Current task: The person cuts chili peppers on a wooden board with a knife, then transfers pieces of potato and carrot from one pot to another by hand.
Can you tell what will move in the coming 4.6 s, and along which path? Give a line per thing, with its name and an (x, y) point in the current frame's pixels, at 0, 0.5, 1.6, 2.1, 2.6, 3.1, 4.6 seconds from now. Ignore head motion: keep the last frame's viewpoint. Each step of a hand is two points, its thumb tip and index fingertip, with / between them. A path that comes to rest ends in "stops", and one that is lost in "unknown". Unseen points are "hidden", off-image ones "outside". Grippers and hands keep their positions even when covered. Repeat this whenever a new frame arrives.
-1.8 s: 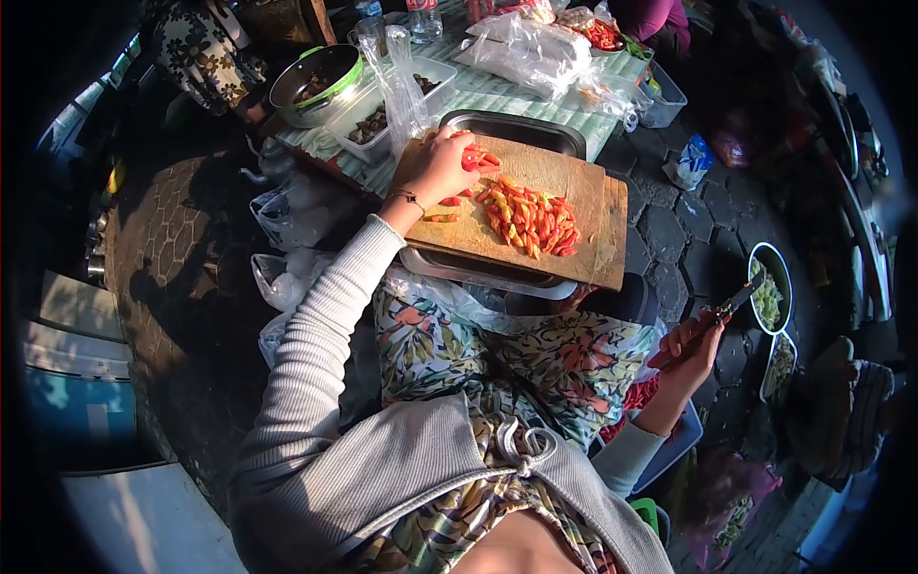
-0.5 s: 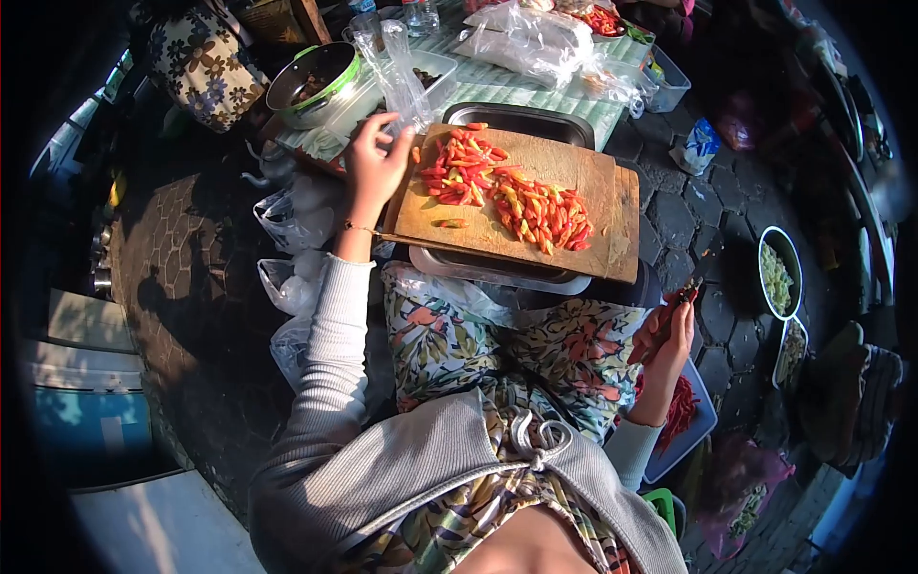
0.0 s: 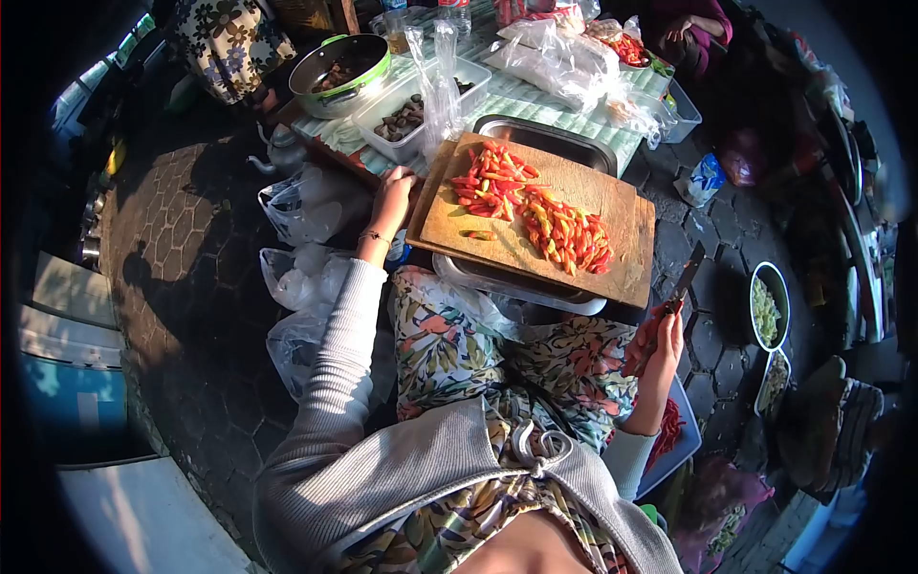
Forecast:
red-handled knife: (674, 303) (653, 264) (603, 202) stops
left hand: (413, 184)/(419, 178) (403, 180)/(405, 172) (437, 190)/(436, 174) (369, 219)/(341, 201) (380, 218)/(368, 196) (395, 244)/(405, 224) (208, 341)/(181, 300)
right hand: (673, 314)/(658, 310) (644, 275)/(641, 279) (618, 211)/(630, 200) (686, 325)/(699, 322) (664, 300)/(666, 295) (659, 323)/(654, 315) outside

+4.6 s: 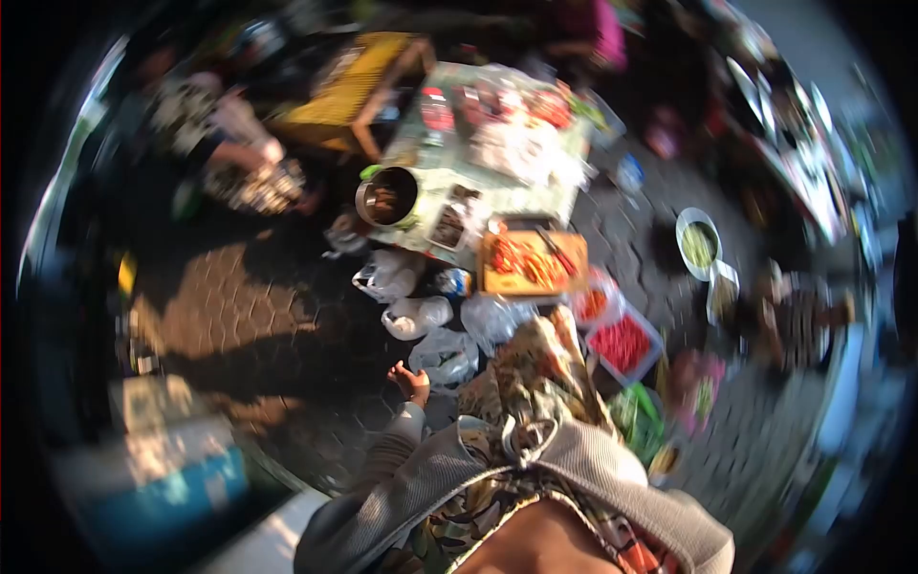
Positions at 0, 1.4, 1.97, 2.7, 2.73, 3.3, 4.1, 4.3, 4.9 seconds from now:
left hand: (418, 373)/(398, 363) (608, 475)/(619, 462) (643, 553)/(642, 544) (722, 544)/(719, 540) (724, 543)/(721, 540) (752, 504)/(749, 506) (798, 407)/(794, 411) (821, 387)/(816, 391) (835, 329)/(832, 331)
right hand: (619, 449)/(618, 452) outside outside outside outside (751, 545)/(760, 537) (819, 449)/(823, 440) (839, 421)/(842, 413) (855, 357)/(855, 347)

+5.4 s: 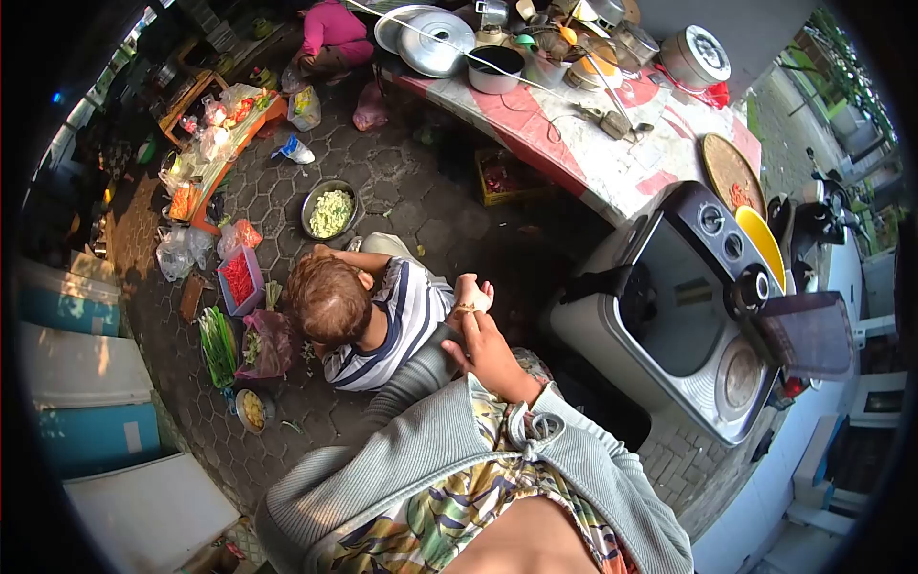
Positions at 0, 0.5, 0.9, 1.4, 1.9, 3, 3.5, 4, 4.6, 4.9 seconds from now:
aluminium pot with two handles: (491, 11) (491, 11) (491, 11) (491, 11) (493, 9) hidden hidden (194, 46) (256, 477) (373, 527)
left hand: (471, 275)/(472, 281) (477, 218)/(476, 223) (445, 166)/(449, 175) (397, 121)/(391, 129) (327, 150)/(332, 157) unknown
right hand: (445, 349)/(460, 320) (492, 226)/(496, 206) (451, 138)/(454, 127) (391, 103)/(387, 92) (466, 4)/(469, 1) unknown

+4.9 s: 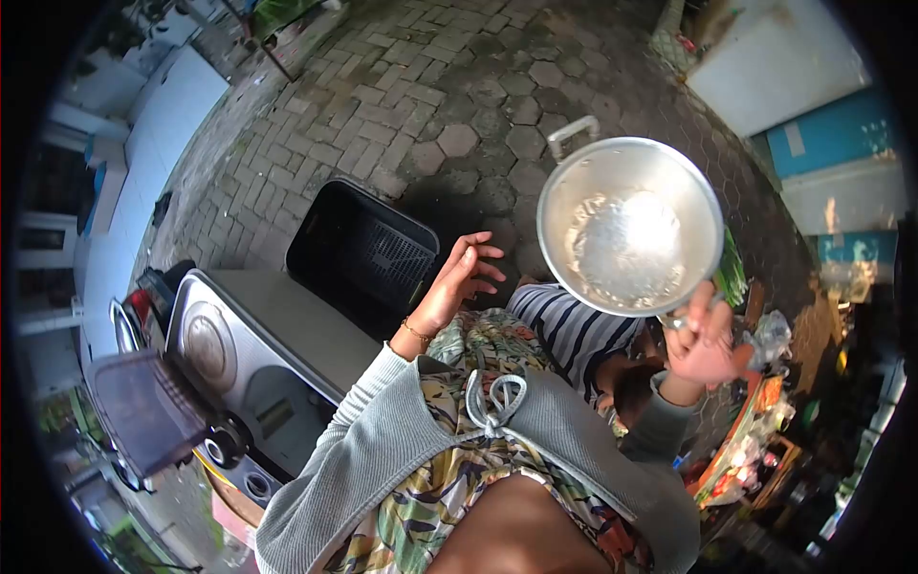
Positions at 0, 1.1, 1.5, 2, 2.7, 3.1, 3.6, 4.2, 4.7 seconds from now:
aluminium pot with two handles: (630, 227) (655, 63) (711, 48) (749, 99) (724, 156) (726, 174) (722, 173) (716, 175) (714, 181)
handful of potato and carrot pieces: hidden hidden hidden hidden hidden hidden hidden (693, 216) (713, 187)
left hand: (474, 252)/(489, 240) (623, 77)/(625, 89) (686, 53)/(692, 67) (726, 90)/(726, 100) (706, 145)/(703, 151) (706, 170)/(705, 175) (703, 171)/(702, 176) (698, 173)/(697, 171) (696, 177)/(695, 179)
right hand: (752, 357)/(710, 346) (684, 109)/(689, 116) (659, 140)/(664, 154) (708, 152)/(706, 155) (686, 184)/(686, 192) (679, 201)/(691, 219) (676, 208)/(682, 218) (696, 216)/(695, 215) (711, 183)/(712, 185)

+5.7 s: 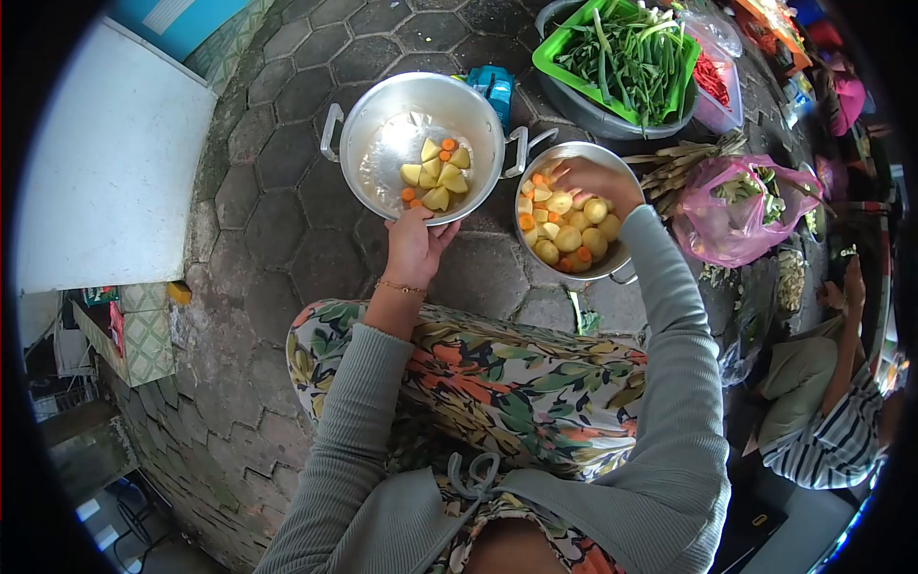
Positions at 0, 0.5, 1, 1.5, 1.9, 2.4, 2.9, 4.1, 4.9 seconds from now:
aluminium pot with two handles: (422, 149) (438, 153) (442, 157) (439, 157) (441, 159) (477, 162) (463, 153) hidden (446, 150)
handful of potato and carrot pieces: (435, 175) (453, 183) (456, 188) (453, 187) (451, 191) (479, 203) (466, 187) hidden (454, 181)
handful of potato pieces: hidden hidden hidden (570, 186) (595, 168) (479, 154) (467, 166) hidden (454, 167)
left hand: (428, 208)/(434, 195) (439, 212)/(445, 198) (444, 216)/(448, 201) (445, 214)/(451, 200) (449, 219)/(451, 206) (464, 225)/(465, 212) (456, 217)/(457, 200) unknown
right hand: (553, 178)/(553, 165) (529, 239)/(517, 203) (526, 233)/(528, 202) (563, 210)/(548, 184) (594, 193)/(578, 170) (488, 177)/(469, 153) (573, 71)/(579, 78) (544, 185)/(545, 187) (536, 200)/(542, 206)

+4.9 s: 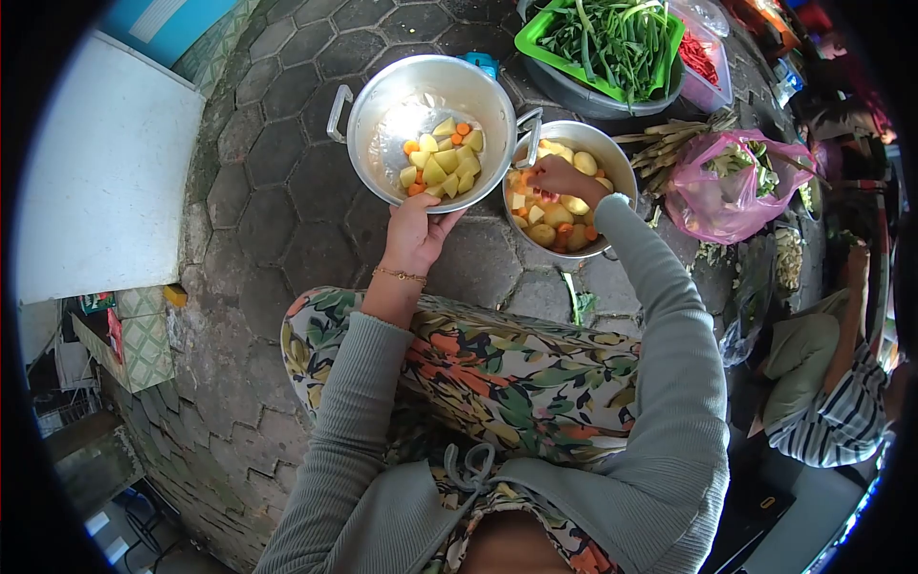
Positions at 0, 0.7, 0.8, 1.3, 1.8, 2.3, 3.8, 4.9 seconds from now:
aluminium pot with two handles: (432, 133) (429, 137) (435, 137) (440, 140) (444, 143) (480, 151) (407, 150) hidden
handful of potato and carrot pieces: (442, 164) (444, 169) (448, 169) (448, 174) (448, 179) (486, 189) (437, 178) hidden
handful of potato pieces: (440, 149) (441, 157) (445, 157) (444, 162) (443, 167) (475, 176) (443, 164) hidden
handful of carrot slices and potato: hidden hidden hidden (545, 203) (572, 131) (496, 120) (421, 165) hidden
right hand: (526, 181)/(533, 188) (513, 204)/(511, 196) (512, 208)/(512, 197) (540, 194)/(525, 191) (588, 120)/(555, 109) (489, 130)/(469, 110) (510, 210)/(509, 191) (515, 208)/(512, 194)

